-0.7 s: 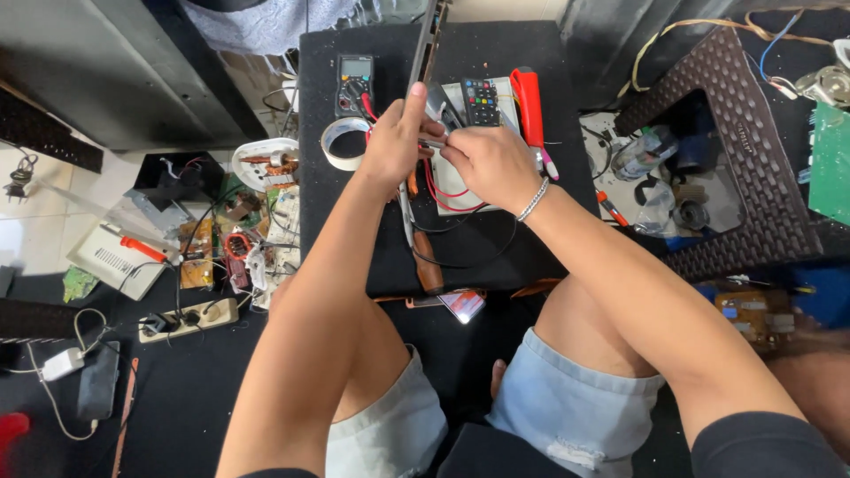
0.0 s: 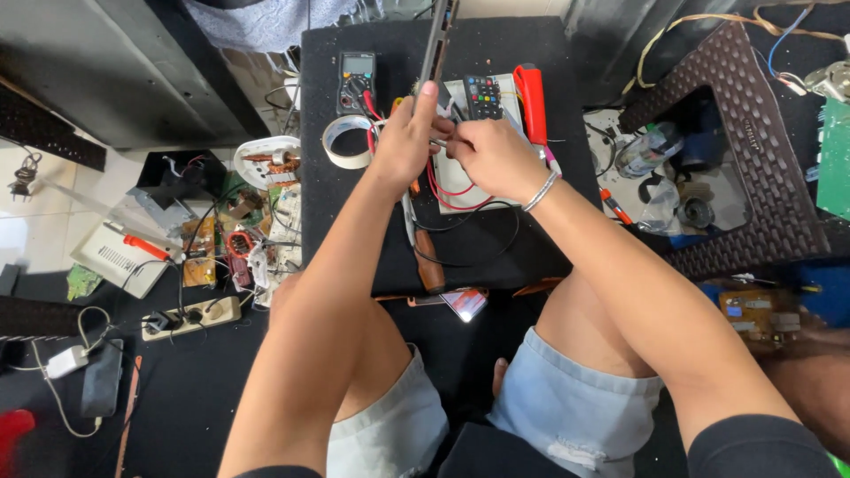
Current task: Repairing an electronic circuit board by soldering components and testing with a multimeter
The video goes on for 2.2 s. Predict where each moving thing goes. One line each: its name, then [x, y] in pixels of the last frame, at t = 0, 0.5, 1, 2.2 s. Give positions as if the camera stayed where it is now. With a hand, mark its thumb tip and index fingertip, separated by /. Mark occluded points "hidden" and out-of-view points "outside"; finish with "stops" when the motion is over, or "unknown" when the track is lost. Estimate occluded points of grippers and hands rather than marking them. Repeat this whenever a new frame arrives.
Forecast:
flat dark gray electronic device casing: [436, 56] [423, 50] [421, 50] [419, 56]
left hand: [432, 85]/[441, 114] [425, 79]/[419, 132] [421, 78]/[418, 129] [428, 86]/[440, 120]
right hand: [453, 142]/[451, 157] [451, 137]/[450, 141] stops

